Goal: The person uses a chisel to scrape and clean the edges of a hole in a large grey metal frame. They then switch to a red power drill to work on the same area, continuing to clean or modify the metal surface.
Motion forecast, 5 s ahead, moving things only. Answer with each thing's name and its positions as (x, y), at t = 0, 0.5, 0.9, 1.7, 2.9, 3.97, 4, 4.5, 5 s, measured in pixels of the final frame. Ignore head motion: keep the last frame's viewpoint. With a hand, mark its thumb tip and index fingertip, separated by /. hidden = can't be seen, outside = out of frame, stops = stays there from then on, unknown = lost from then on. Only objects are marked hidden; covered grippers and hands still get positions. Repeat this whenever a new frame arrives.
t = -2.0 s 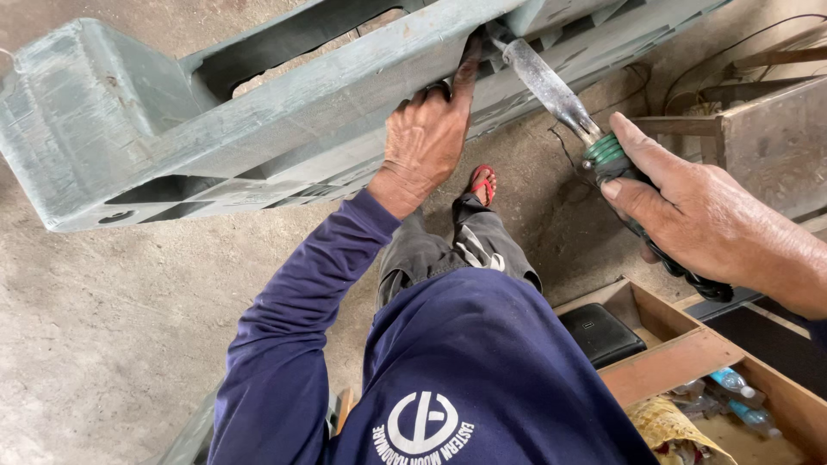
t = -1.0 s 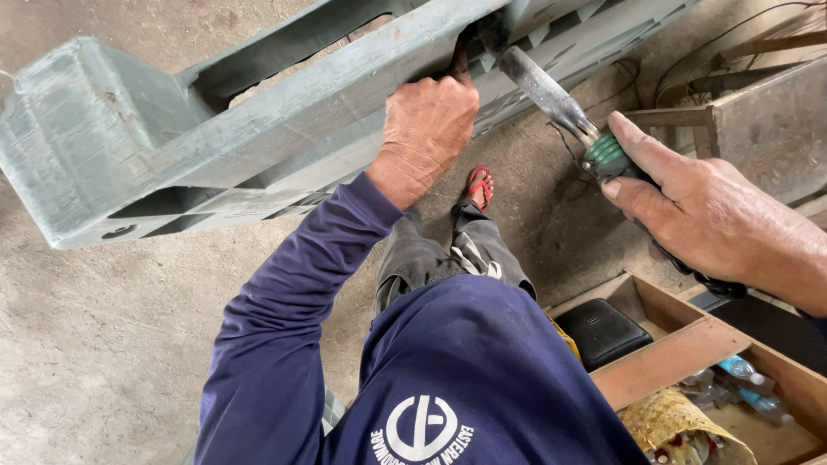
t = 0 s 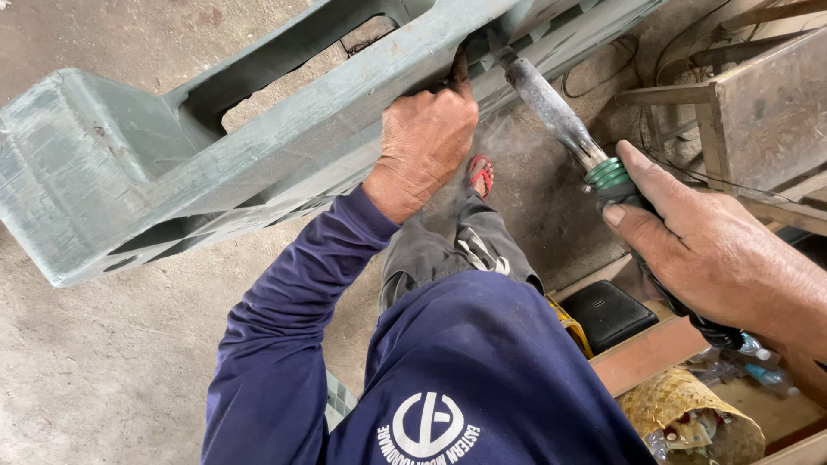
green-handled soldering iron with chisel tip: (593, 158) (572, 151) (573, 152) (568, 153) (582, 166) (492, 129) (493, 130) (499, 139) (493, 138)
left hand: (448, 110)/(456, 45) (447, 106)/(452, 56) (447, 104)/(453, 46) (451, 106)/(452, 64) (449, 110)/(458, 50) (455, 119)/(467, 51) (454, 119)/(466, 51) (459, 117)/(475, 42) (459, 117)/(476, 44)
right hand: (614, 216)/(640, 151) (594, 219)/(608, 144) (599, 212)/(616, 140) (581, 218)/(593, 130) (597, 229)/(624, 156) (480, 151)/(504, 130) (480, 152)/(504, 131) (483, 167)/(504, 147) (480, 162)/(504, 142)

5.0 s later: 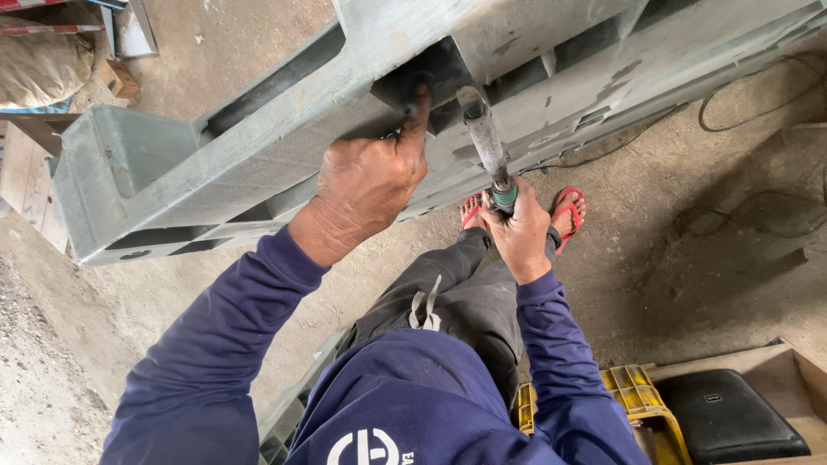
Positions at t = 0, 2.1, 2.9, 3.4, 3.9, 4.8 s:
green-handled soldering iron with chisel tip: (498, 172) (560, 221) (570, 202) (573, 190) (544, 228) (472, 227)
crumpled grey rag: hidden hidden (453, 134) (432, 183) (383, 76) (403, 82)
left hand: (414, 155)/(420, 85) (366, 121)/(363, 89) (422, 175)/(412, 141) (407, 199)/(386, 180) (313, 163)/(290, 143) (398, 186)/(389, 179)
right hand: (483, 196)/(508, 178) (561, 274)/(567, 242) (565, 259)/(571, 228) (567, 250)/(574, 220) (567, 285)/(562, 238) (510, 284)/(485, 243)

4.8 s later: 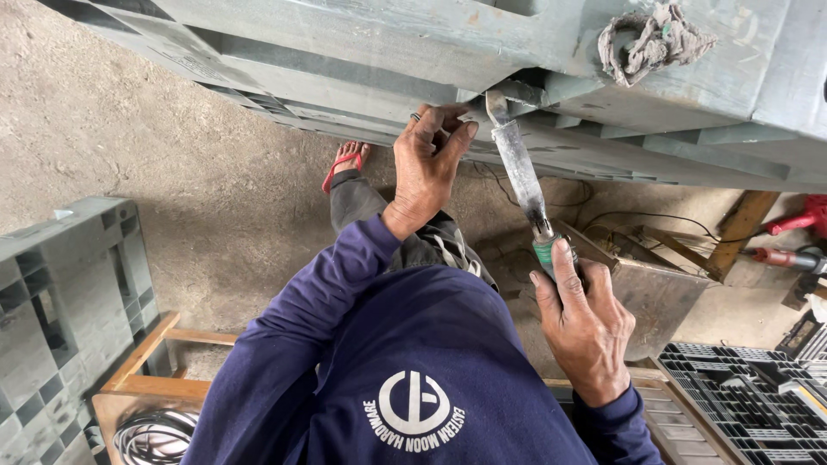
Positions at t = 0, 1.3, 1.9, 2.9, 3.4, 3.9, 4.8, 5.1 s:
green-handled soldering iron with chisel tip: (538, 217) (526, 224) (526, 223) (530, 233) (540, 231) (584, 212) (616, 189) (617, 186)
left hand: (474, 127)/(466, 112) (544, 87)/(565, 13) (527, 80)/(552, 40) (527, 74)/(555, 33) (526, 75)/(554, 36) (525, 71)/(555, 17) (494, 100)/(486, 112) (492, 96)/(482, 110)
right hand: (534, 280)/(558, 241) (526, 276)/(561, 240) (523, 272)/(556, 236) (528, 283)/(559, 251) (538, 279)/(566, 246) (601, 270)/(620, 225) (646, 242)/(652, 189) (648, 239)/(654, 184)

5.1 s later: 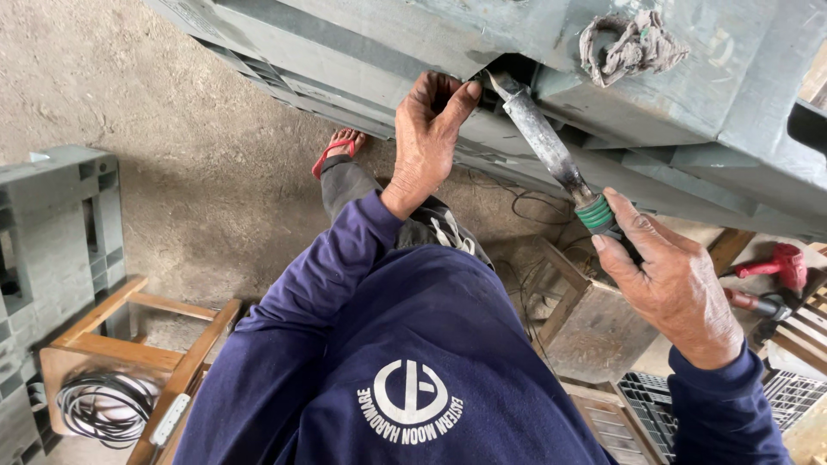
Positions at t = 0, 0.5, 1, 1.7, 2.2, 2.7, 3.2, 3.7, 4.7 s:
green-handled soldering iron with chisel tip: (579, 191) (579, 194) (578, 202) (581, 201) (578, 200) (573, 197) (569, 196) (570, 213) (572, 203)
left hand: (473, 85)/(462, 100) (478, 88)/(465, 103) (478, 90)/(456, 89) (479, 88)/(460, 87) (478, 87)/(464, 77) (478, 85)/(465, 68) (477, 85)/(465, 67) (478, 82)/(465, 69) (479, 82)/(464, 61)
right hand: (599, 246)/(613, 194) (595, 250)/(612, 191) (599, 255)/(612, 205) (596, 260)/(612, 203) (594, 259)/(609, 200) (588, 257)/(603, 196) (581, 254)/(600, 195) (583, 267)/(604, 216) (581, 259)/(602, 207)

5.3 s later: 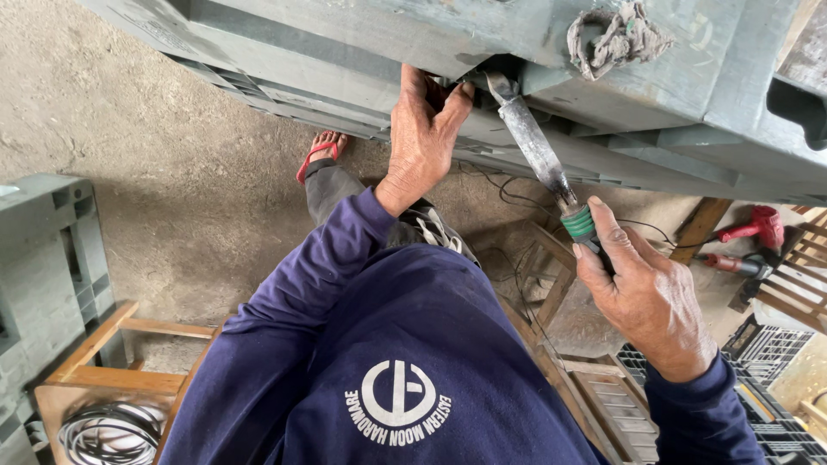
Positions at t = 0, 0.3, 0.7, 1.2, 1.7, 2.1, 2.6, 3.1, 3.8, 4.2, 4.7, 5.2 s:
green-handled soldering iron with chisel tip: (566, 198) (566, 199) (565, 197) (565, 199) (564, 211) (570, 207) (568, 205) (568, 204) (569, 211) (573, 210) (564, 207) (558, 215)
left hand: (462, 85)/(447, 69) (466, 85)/(451, 68) (463, 85)/(451, 69) (470, 85)/(452, 69) (472, 87)/(449, 73) (473, 84)/(446, 73) (470, 84)/(444, 72) (467, 86)/(449, 71) (465, 86)/(454, 66) (465, 87)/(448, 74) (474, 86)/(447, 84) (470, 91)/(444, 88)
right hand: (579, 253)/(597, 198) (579, 255)/(597, 197) (579, 254)/(596, 197) (577, 254)/(595, 198) (572, 267)/(598, 219) (583, 264)/(601, 215) (578, 261)/(596, 208) (579, 262)/(598, 206) (578, 264)/(601, 217) (580, 263)/(603, 212) (572, 268)/(597, 217) (562, 271)/(585, 225)

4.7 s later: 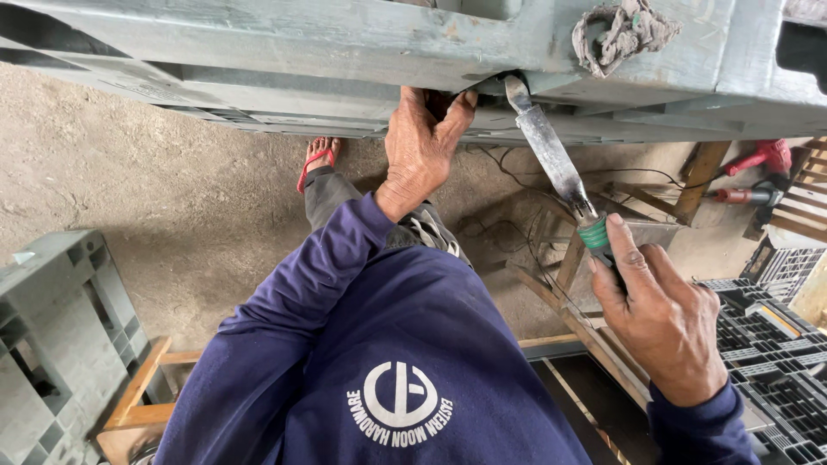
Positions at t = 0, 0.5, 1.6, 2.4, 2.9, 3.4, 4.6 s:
green-handled soldering iron with chisel tip: (581, 207) (576, 215) (549, 217) (544, 225) (553, 223) (554, 201) (564, 173)
left hand: (471, 96)/(442, 96) (468, 102)/(440, 100) (440, 132)/(444, 115) (463, 99)/(484, 67) (448, 89)/(477, 70) (463, 89)/(473, 81) (457, 93)/(448, 99)
right hand: (598, 266)/(618, 214) (588, 270)/(605, 222) (559, 269)/(583, 222) (552, 267)/(577, 231) (564, 263)/(589, 227) (567, 244)/(594, 206) (581, 212)/(616, 169)

